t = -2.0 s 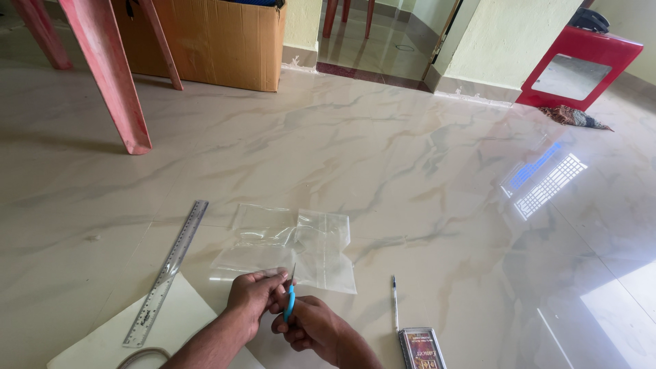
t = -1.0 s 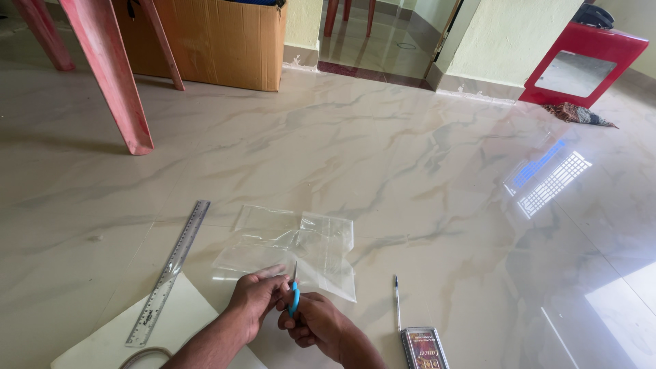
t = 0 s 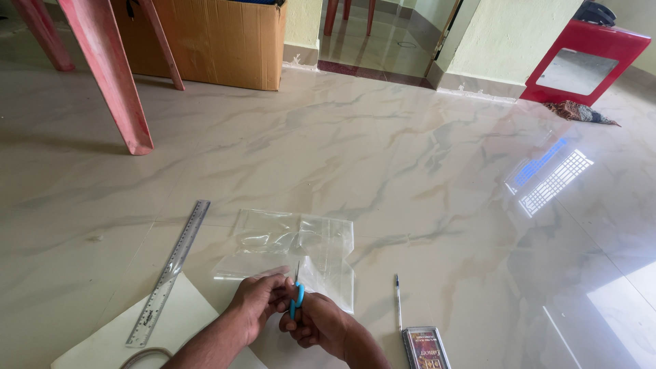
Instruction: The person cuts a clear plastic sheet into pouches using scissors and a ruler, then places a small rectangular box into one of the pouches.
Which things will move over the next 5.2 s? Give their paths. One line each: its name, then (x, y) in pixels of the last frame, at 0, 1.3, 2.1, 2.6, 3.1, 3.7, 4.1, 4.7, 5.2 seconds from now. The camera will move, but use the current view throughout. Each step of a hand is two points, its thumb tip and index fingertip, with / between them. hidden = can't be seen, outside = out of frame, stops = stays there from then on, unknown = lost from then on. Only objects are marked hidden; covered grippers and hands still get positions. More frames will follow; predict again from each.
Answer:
left hand: (283, 281)/(284, 273) (287, 283)/(293, 273) (282, 288)/(287, 272) (285, 284)/(290, 271) (291, 292)/(292, 273) (291, 289)/(292, 271) (289, 289)/(288, 271) (290, 292)/(295, 273) (269, 288)/(273, 288)
right hand: (291, 278)/(285, 310) (295, 275)/(291, 308) (295, 274)/(294, 305) (293, 278)/(293, 307) (299, 273)/(298, 306) (297, 277)/(298, 306) (297, 276)/(298, 306) (300, 275)/(301, 306) (299, 282)/(295, 314)

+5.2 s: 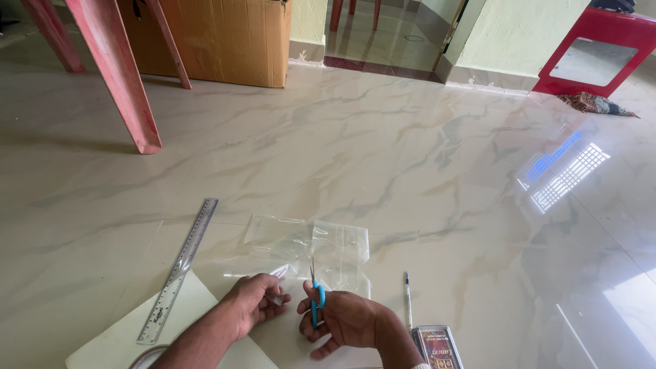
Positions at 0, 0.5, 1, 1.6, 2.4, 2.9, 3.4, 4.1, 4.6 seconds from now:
blue-handled scissors: (315, 290) (374, 240) (345, 263) (320, 283) (303, 269) (283, 256) (313, 261) (306, 273) (307, 295)
large clear plastic sheet: (302, 262) (302, 273) (302, 283) (301, 274) (296, 259) (296, 259) (295, 271) stops
left hand: (278, 285)/(281, 285) (261, 280)/(252, 261) (265, 273)/(210, 237) (266, 272)/(266, 254) (309, 261)/(305, 262) (283, 247)/(284, 247) (267, 263)/(242, 260) (262, 270)/(247, 227) (270, 262)/(268, 252)
right hand: (307, 280)/(303, 311) (363, 237)/(351, 241) (331, 265)/(333, 268) (309, 276)/(311, 306) (297, 289)/(302, 272) (284, 274)/(294, 258) (319, 277)/(314, 272) (314, 282)/(304, 291) (308, 292)/(306, 305)

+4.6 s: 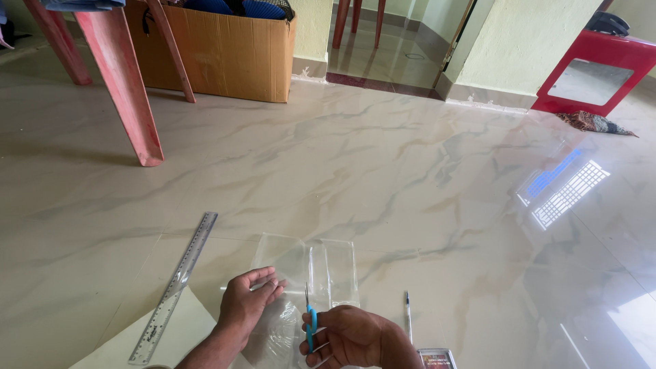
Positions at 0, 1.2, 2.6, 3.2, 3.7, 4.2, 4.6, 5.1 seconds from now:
blue-handled scissors: (310, 316) (310, 292) (308, 290) (305, 295) (304, 290) stops
left hand: (272, 281)/(270, 270) (278, 286)/(282, 274) (276, 284)/(281, 271) (282, 277)/(286, 269) (285, 280)/(290, 266) stops
right hand: (311, 313)/(308, 327) (314, 294)/(297, 312) (311, 303)/(297, 309) (306, 308)/(295, 313) (307, 300)/(293, 311) (308, 299)/(292, 307) stops

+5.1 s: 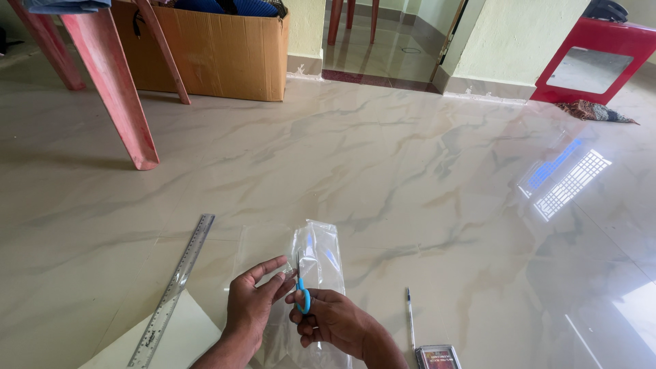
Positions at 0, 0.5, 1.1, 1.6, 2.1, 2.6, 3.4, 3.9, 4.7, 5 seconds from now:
blue-handled scissors: (301, 284) (306, 278) (305, 278) (309, 273) (308, 271) (312, 269) (312, 267) (319, 262) (318, 261) (323, 259)
large clear plastic sheet: (291, 287) (294, 285) (294, 282) (297, 280) (296, 281) (300, 281) (294, 278) (302, 277) stops
left hand: (280, 276)/(285, 261) (285, 277)/(290, 262) (286, 274)/(289, 257) (292, 274)/(295, 262) (289, 275)/(291, 258) (292, 278)/(296, 262) (291, 278)/(294, 261) (299, 281)/(301, 263) (305, 278)/(301, 264) (306, 284)/(306, 267)
right hand: (301, 299)/(288, 303) (305, 289)/(291, 297) (300, 287)/(292, 298) (307, 282)/(295, 290) (306, 283)/(296, 293) (309, 275)/(298, 291) (310, 276)/(299, 289) (317, 269)/(307, 282) (315, 270)/(307, 283) (319, 266)/(311, 281)

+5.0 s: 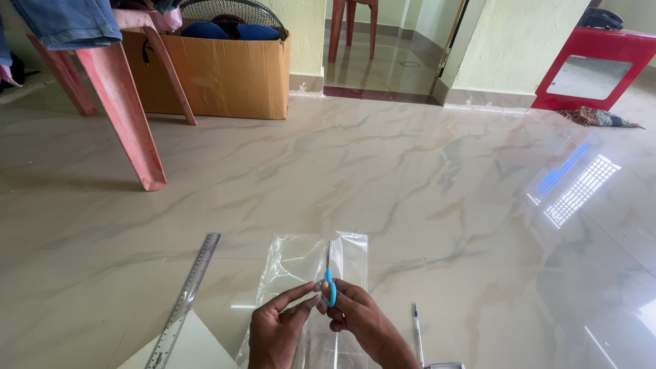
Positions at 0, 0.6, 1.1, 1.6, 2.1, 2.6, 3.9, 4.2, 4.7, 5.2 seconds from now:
blue-handled scissors: (329, 276) (329, 275) (334, 272) (334, 272) (335, 272) (350, 276) (308, 320) (327, 302) (319, 304) (320, 304)
large clear plastic sheet: (312, 296) (312, 297) (314, 297) (314, 298) (315, 297) (320, 330) (294, 285) stops
small clear plastic piece: hidden hidden hidden hidden hidden (263, 292) (225, 298) (228, 303) (244, 343) (244, 343)
left hand: (312, 301)/(312, 284) (313, 303)/(312, 284) (311, 304)/(314, 288) (312, 307)/(315, 289) (309, 311)/(313, 292) (280, 311)/(275, 295) (226, 308)/(223, 285) (220, 307)/(203, 276) (190, 318)/(164, 315) (189, 312)/(180, 314)
right hand: (325, 283)/(317, 298) (323, 284)/(319, 300) (330, 281)/(321, 295) (330, 282)/(324, 297) (334, 283)/(322, 288) (334, 290)/(347, 283) (293, 331)/(312, 301) (318, 317)/(331, 293) (310, 318)/(321, 292) (311, 324)/(323, 292)

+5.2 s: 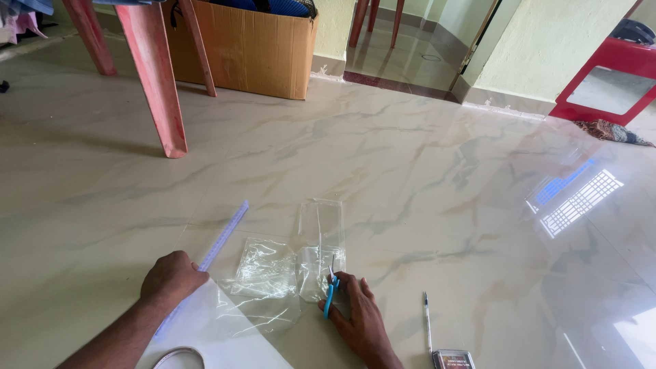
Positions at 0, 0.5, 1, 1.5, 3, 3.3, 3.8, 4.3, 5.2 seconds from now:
blue-handled scissors: (332, 285) (330, 289) (340, 279) (363, 268) (393, 292) (403, 285) (396, 294) (419, 284) (402, 296)
transparent ruler: (201, 272) (279, 245) (286, 252) (287, 273) (310, 299) stops
small clear plastic piece: (258, 310) (258, 310) (258, 310) (258, 310) (321, 278) (323, 277) (313, 295) (325, 324) (323, 289)
left hand: (203, 279)/(194, 279) (262, 252)/(264, 243) (258, 273)/(255, 259) (254, 277)/(251, 274) (315, 295)/(324, 238) (322, 330)/(339, 238) (294, 278)/(306, 267) (311, 302)/(323, 283) (294, 291)/(295, 249)
right hand: (323, 302)/(335, 274) (320, 304)/(332, 275) (330, 291)/(340, 270) (350, 279)/(353, 267) (367, 311)/(369, 292) (374, 305)/(375, 286) (368, 314)/(373, 298) (386, 301)/(390, 282) (373, 312)/(378, 290)

